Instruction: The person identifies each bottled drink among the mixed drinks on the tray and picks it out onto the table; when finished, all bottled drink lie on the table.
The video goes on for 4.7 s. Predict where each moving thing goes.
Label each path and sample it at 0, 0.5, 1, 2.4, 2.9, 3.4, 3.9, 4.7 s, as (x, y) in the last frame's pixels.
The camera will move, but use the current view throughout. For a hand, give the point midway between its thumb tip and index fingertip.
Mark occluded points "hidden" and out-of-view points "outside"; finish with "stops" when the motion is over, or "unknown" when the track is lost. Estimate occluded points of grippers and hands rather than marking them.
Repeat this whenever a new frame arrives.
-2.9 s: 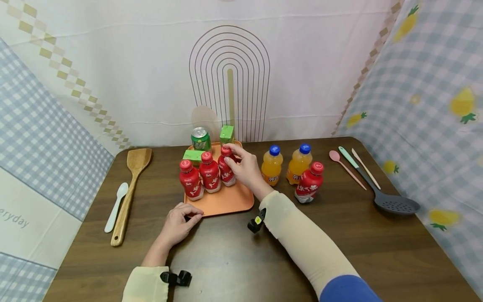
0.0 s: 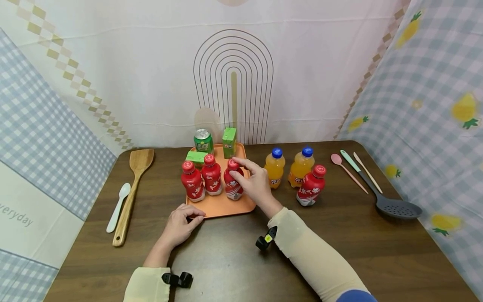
red drink bottle: (233, 181) (240, 182) (271, 186) (276, 188) stops
right hand: (234, 165) (243, 165) (278, 170) (283, 173) (283, 173) (283, 173) (283, 173) (236, 180)

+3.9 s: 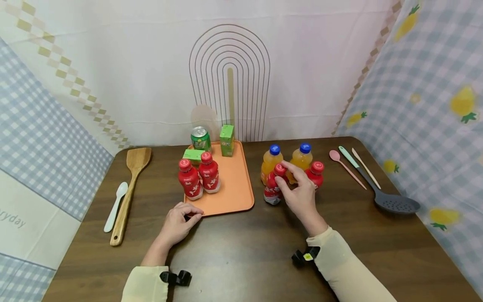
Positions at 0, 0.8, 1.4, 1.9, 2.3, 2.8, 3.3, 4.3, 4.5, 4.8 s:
red drink bottle: (209, 174) (209, 174) (209, 174) (209, 175) (210, 177) (214, 180) (216, 184) (220, 185) (221, 185) (225, 187)
right hand: (281, 170) (233, 178) (208, 154) (207, 157) (208, 160) (211, 164) (215, 167) (219, 169) (221, 171) (224, 173)

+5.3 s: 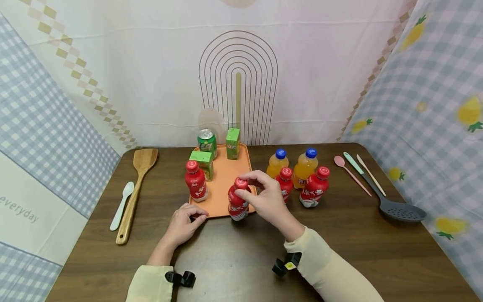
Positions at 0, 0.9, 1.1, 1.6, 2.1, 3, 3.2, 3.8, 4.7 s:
red drink bottle: (239, 200) (296, 209) (309, 209) (330, 212) stops
right hand: (240, 184) (303, 195) (316, 194) (339, 197) (341, 197) (341, 195) (340, 195) (340, 194) (344, 186)

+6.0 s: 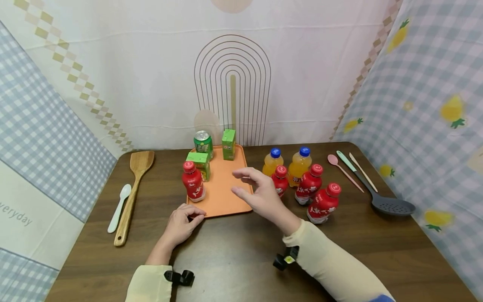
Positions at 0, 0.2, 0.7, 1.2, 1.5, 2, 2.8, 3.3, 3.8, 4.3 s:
red drink bottle: (193, 182) (193, 182) (193, 183) (195, 183) (199, 185) (210, 190) (260, 207) (280, 211) (286, 210) (285, 209)
right hand: (234, 181) (217, 175) (191, 167) (190, 168) (194, 169) (208, 175) (261, 192) (282, 195) (289, 192) (289, 192)

